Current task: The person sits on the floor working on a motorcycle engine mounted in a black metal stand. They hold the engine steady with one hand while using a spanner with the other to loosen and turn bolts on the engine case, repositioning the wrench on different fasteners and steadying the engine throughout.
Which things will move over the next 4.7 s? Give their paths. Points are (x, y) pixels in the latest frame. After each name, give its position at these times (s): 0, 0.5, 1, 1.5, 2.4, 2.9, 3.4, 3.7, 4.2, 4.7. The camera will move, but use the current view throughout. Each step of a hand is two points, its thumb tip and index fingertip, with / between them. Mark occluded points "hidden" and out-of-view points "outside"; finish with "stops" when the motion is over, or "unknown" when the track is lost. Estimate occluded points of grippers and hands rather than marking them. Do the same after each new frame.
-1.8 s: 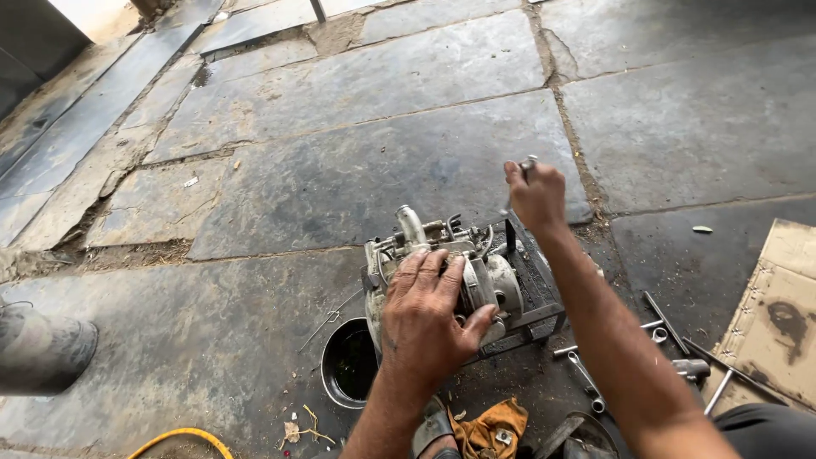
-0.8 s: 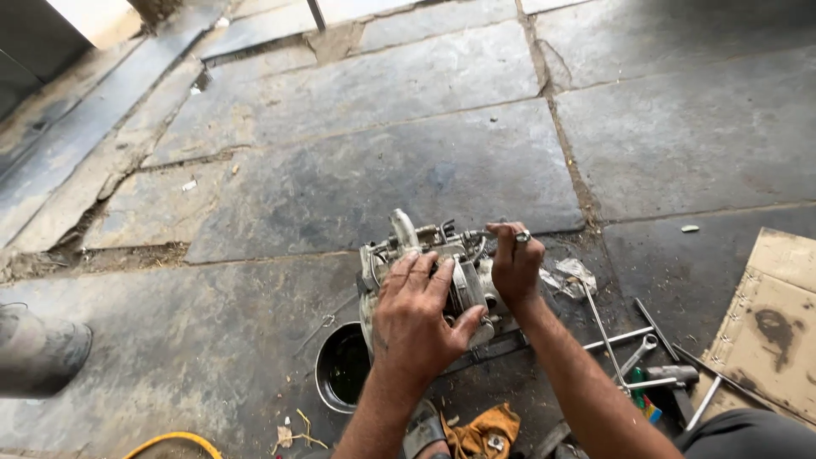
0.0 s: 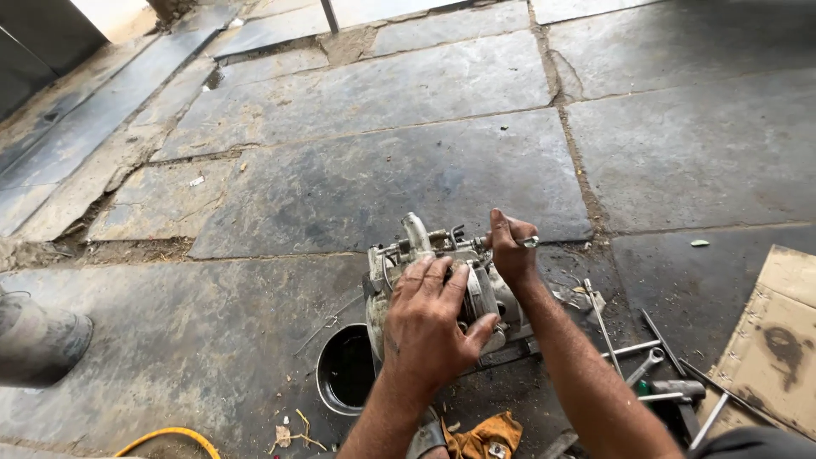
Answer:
silver offset ring spanner: (505, 242) (588, 233) (570, 329) (558, 370) (529, 358) (559, 318) (516, 300) (508, 290) (503, 284) (488, 285)
motorcycle engine: (444, 291) (447, 297) (440, 303) (441, 304) (457, 293) (466, 289) (456, 289) (451, 290) (449, 299) (463, 299)
right hand: (499, 210)/(489, 239) (610, 198)/(582, 223) (553, 325)/(581, 355) (545, 381)/(567, 391) (550, 417)/(517, 345) (556, 348)/(550, 341) (504, 306)/(503, 302) (493, 301)/(501, 298) (497, 303)/(503, 305) (489, 297)/(501, 301)

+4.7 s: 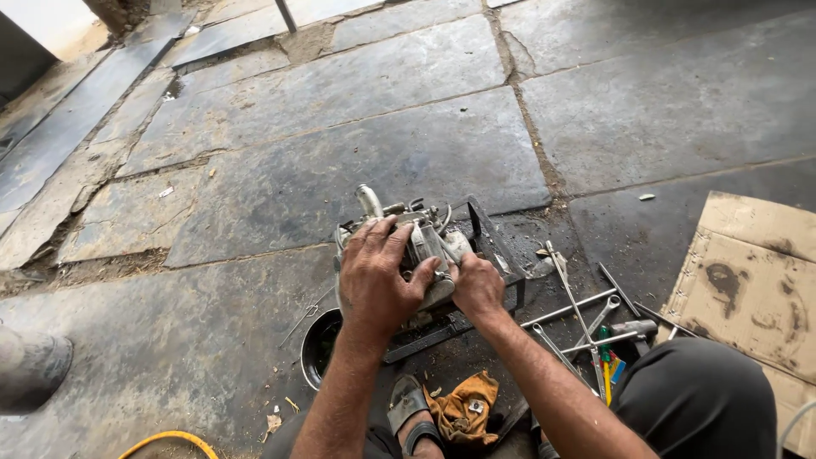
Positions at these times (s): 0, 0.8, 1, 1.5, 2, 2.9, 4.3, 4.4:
silver offset ring spanner: (449, 255) (464, 257) (464, 252) (483, 257) (473, 295) (492, 387) (517, 405) (517, 405)
right hand: (450, 266)/(462, 269) (449, 273)/(453, 266) (451, 268)/(454, 261) (479, 253)/(472, 255) (471, 300)/(470, 316) (497, 392)/(497, 391) (546, 269)/(548, 276) (566, 317)/(580, 324)

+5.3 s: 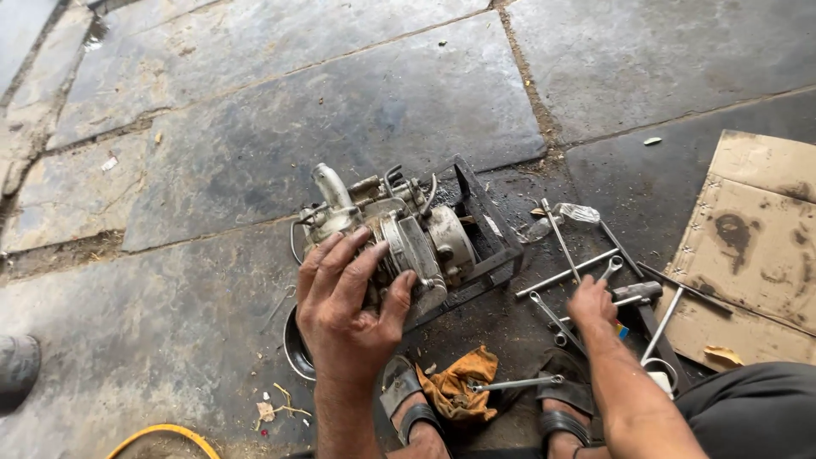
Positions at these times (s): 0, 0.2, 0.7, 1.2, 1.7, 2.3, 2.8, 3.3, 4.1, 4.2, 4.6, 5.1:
silver offset ring spanner: (516, 384) (516, 384) (516, 384) (516, 384) (516, 384) (516, 384) (516, 384) (498, 364) (455, 320) (458, 319) (450, 312) (453, 306)
T-handle socket wrench: (566, 252) (566, 252) (576, 263) (609, 248) (634, 212) (586, 267) (573, 274) stops
motorcycle engine: (385, 245) (388, 239) (388, 265) (390, 297) (398, 279) (407, 264) (395, 272) (395, 263) stops
left hand: (408, 276)/(379, 246) (410, 274)/(384, 245) (405, 284)/(376, 252) (403, 289)/(366, 256) (400, 299)/(311, 261) (395, 305)/(312, 267) (383, 310)/(308, 278) (382, 305)/(308, 271) (382, 295)/(307, 263) (382, 296)/(309, 264) (384, 294)/(309, 265) (378, 297)/(309, 270)
right hand: (572, 303)/(588, 283) (578, 306)/(588, 294) (585, 296)/(592, 291) (624, 215)/(604, 225) (708, 198)/(699, 219) (629, 294)/(625, 299) (512, 336)/(503, 330) (511, 367)/(499, 364) (455, 332)/(447, 322) (460, 334)/(452, 303) (451, 324)/(449, 284) (461, 320)/(448, 279)

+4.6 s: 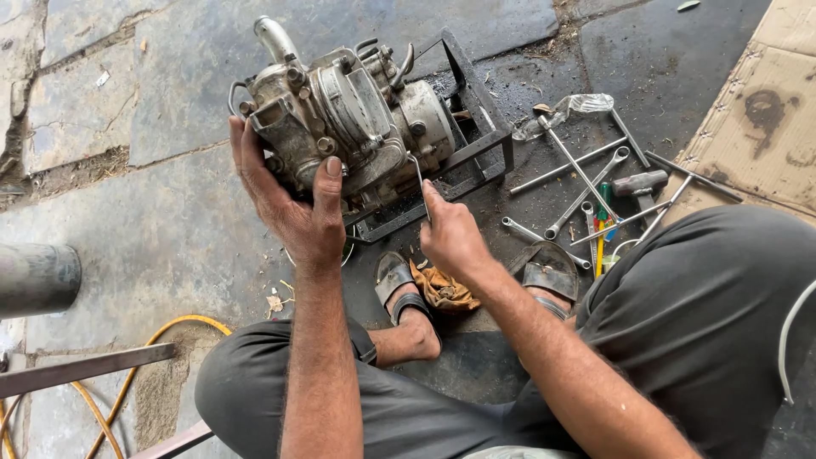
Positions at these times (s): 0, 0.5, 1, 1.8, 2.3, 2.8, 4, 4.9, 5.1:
motorcycle engine: (339, 125) (343, 131) (326, 128) (317, 126) (321, 115) (326, 132) (311, 140) (298, 152) (298, 152)
right hand: (432, 217)/(432, 177) (442, 212)/(430, 172) (443, 240)/(427, 176) (435, 224)/(428, 174) (447, 234)/(430, 180) (446, 224)/(436, 179) (449, 211)/(427, 182) (444, 223)/(457, 218) (444, 217)/(456, 215)

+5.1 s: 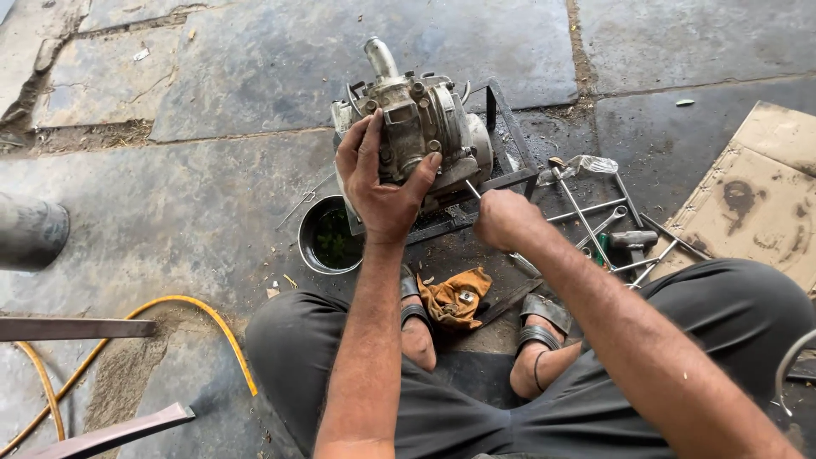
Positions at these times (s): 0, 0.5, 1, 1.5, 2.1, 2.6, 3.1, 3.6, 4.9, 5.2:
silver offset ring spanner: (483, 201) (483, 204) (481, 198) (514, 182) (513, 212) (524, 211) (514, 207) (520, 203) (520, 202) (513, 205)
motorcycle engine: (412, 135) (405, 133) (404, 140) (414, 139) (413, 127) (402, 124) (402, 123) (405, 126) (383, 140) (344, 170)
left hand: (434, 157)/(380, 115) (432, 157)/(379, 116) (432, 157)/(378, 116) (349, 158)/(339, 132) (380, 191)/(369, 183) (401, 210)/(400, 210) (377, 201)/(359, 180) (360, 187)/(363, 183) (364, 180)/(353, 182) (329, 232)/(320, 224)
right hand: (487, 227)/(496, 228) (487, 228)/(491, 221) (486, 218)/(492, 210) (527, 215)/(524, 204) (512, 237)/(508, 234) (516, 229)/(512, 227) (514, 225)/(512, 233) (518, 219)/(515, 232) (513, 200)/(501, 194) (506, 205)/(493, 195)

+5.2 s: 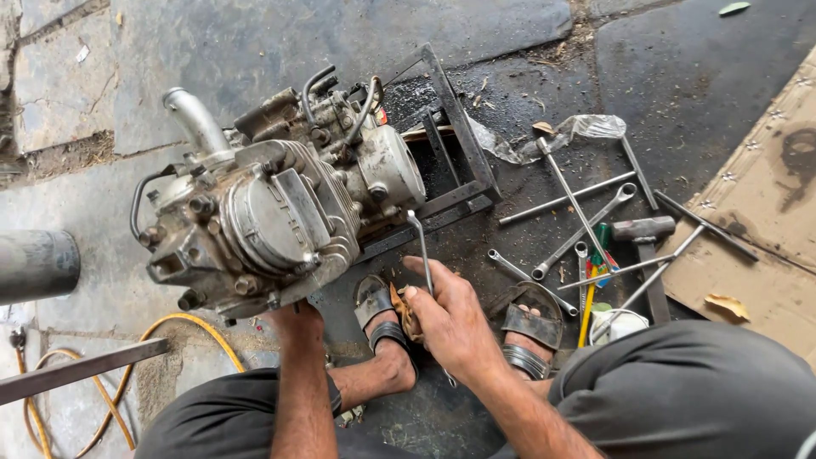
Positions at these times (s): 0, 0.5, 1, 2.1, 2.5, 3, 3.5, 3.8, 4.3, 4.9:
silver offset ring spanner: (430, 280) (420, 284) (416, 289) (408, 273) (411, 281) (404, 283) (415, 273) (382, 310) (313, 316) (326, 307)
motorcycle engine: (278, 204) (275, 215) (279, 214) (273, 193) (265, 220) (259, 229) (233, 242) (225, 247) (173, 270) (182, 265)
left hand: (276, 285)/(269, 272) (294, 290)/(293, 287) (293, 292)/(295, 282) (261, 270)/(256, 261) (113, 295)/(132, 239) (132, 304)/(137, 238) (140, 307)/(137, 245) (149, 307)/(144, 246) (253, 350)/(100, 295) (262, 316)/(117, 302)
right hand: (412, 292)/(406, 263) (416, 296)/(411, 256) (419, 301)/(406, 262) (414, 280)/(406, 271) (415, 287)/(410, 284) (397, 293)/(390, 276) (414, 289)/(404, 265) (377, 319)/(370, 292) (319, 324)/(310, 304) (310, 313)/(330, 304)

